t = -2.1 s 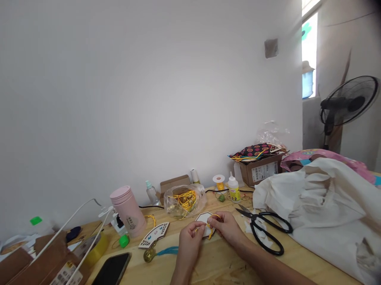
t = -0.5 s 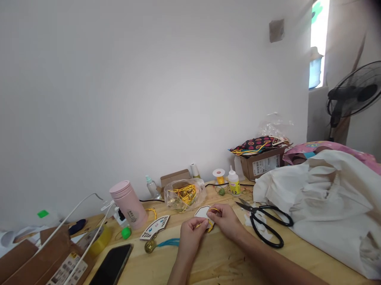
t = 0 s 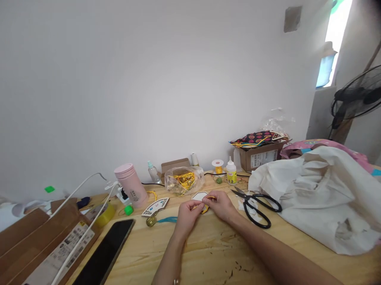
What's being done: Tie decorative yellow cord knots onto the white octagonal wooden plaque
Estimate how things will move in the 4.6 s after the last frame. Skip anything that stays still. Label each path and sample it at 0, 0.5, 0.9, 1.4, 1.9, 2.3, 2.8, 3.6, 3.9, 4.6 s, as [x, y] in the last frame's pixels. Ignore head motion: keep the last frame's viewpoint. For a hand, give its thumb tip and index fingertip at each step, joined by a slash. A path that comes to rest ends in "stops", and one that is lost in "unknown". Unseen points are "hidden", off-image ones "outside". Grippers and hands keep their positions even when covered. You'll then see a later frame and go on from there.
yellow cord: [205, 207] [208, 208] [202, 209] [205, 208] [203, 204] [203, 203] [203, 206] [199, 203] [199, 203] [202, 205]
left hand: [204, 204]/[206, 203] [207, 206]/[209, 208] [204, 203]/[205, 205] [204, 203]/[206, 204] [201, 202]/[203, 203] [203, 202]/[204, 206] [203, 200]/[202, 202] [201, 202]/[200, 201] [201, 202]/[199, 196] [201, 202]/[200, 196]
right hand: [204, 199]/[202, 201] [209, 193]/[210, 197] [202, 201]/[200, 202] [206, 197]/[208, 203] [205, 199]/[198, 197] [203, 204]/[198, 199] [204, 202]/[201, 202] stops

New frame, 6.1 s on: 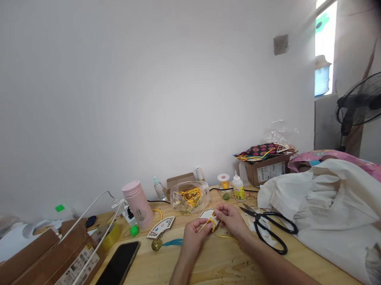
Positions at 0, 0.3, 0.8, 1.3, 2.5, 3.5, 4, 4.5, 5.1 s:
right hand: [213, 210]/[216, 212] [217, 211]/[217, 209] [216, 207]/[220, 206] [230, 188]/[229, 189] [216, 214]/[214, 220] stops

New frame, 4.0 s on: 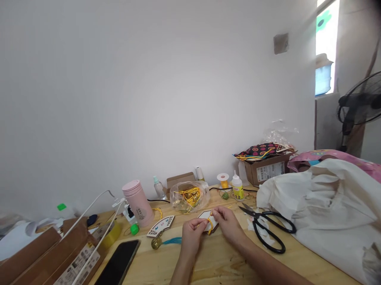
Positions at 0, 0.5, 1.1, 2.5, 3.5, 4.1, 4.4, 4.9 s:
right hand: [214, 211]/[212, 217] [213, 211]/[211, 217] [215, 211]/[212, 217] [208, 220]/[203, 216] [213, 221]/[210, 224] [212, 220]/[210, 222] [212, 221]/[209, 222] [214, 211]/[215, 215]

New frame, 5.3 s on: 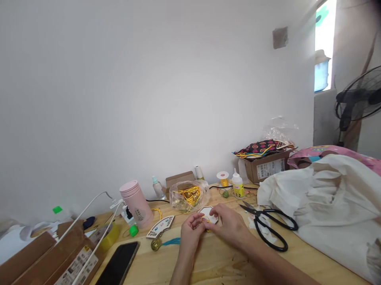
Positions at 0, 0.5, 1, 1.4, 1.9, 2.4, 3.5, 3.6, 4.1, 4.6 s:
yellow cord: [205, 222] [211, 225] [211, 223] [211, 223] [209, 222] [210, 225] [211, 223] [211, 223] [213, 225] [215, 224]
white octagonal wooden plaque: [208, 215] [208, 215] [208, 215] [208, 215] [208, 215] [208, 215] [208, 215] [208, 215] [208, 217] [211, 223]
left hand: [208, 221]/[204, 215] [209, 221]/[207, 218] [213, 223]/[214, 221] [210, 221]/[211, 221] [209, 221]/[209, 220] [211, 222]/[212, 222] [209, 219]/[210, 220] [208, 219]/[209, 219] [209, 220]/[211, 218] [211, 221]/[212, 223]
right hand: [210, 218]/[212, 216] [213, 220]/[210, 222] [214, 220]/[210, 222] [216, 212]/[215, 214] [220, 207]/[217, 205] [214, 218]/[209, 222] [213, 214]/[210, 218] stops

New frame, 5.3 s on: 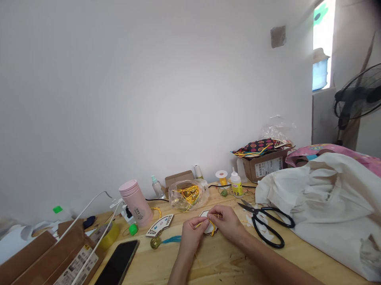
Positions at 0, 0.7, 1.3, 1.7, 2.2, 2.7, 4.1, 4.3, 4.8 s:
left hand: [210, 220]/[211, 218] [211, 222]/[213, 222] [207, 218]/[209, 218] [208, 218]/[210, 224] [209, 216]/[209, 227] [207, 218]/[209, 218] [206, 218]/[204, 213] stops
right hand: [210, 214]/[207, 217] [214, 212]/[212, 215] [209, 218]/[202, 216] [210, 223]/[203, 217] [211, 220]/[205, 218] [210, 219]/[209, 222] [235, 185]/[234, 203] [211, 205]/[214, 211] [215, 218]/[212, 220]

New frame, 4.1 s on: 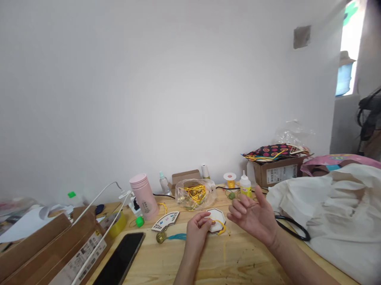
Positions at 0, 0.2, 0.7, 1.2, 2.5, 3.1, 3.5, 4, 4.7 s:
yellow cord: [221, 227] [223, 228] [218, 224] [219, 223] [217, 223] [222, 218] stops
left hand: [215, 218]/[212, 213] [214, 218]/[211, 212] [215, 218]/[212, 212] [217, 220]/[216, 218] [219, 222]/[220, 223] [218, 221]/[220, 220] [217, 219]/[221, 223] [218, 219]/[219, 217] [223, 225]/[223, 224]
right hand: [249, 187]/[247, 206] [222, 205]/[223, 211] [223, 220]/[219, 220] [222, 221]/[220, 222] [219, 218]/[218, 226] [228, 202]/[229, 208] [224, 202]/[226, 210] [226, 201]/[228, 207] [222, 206]/[224, 211]

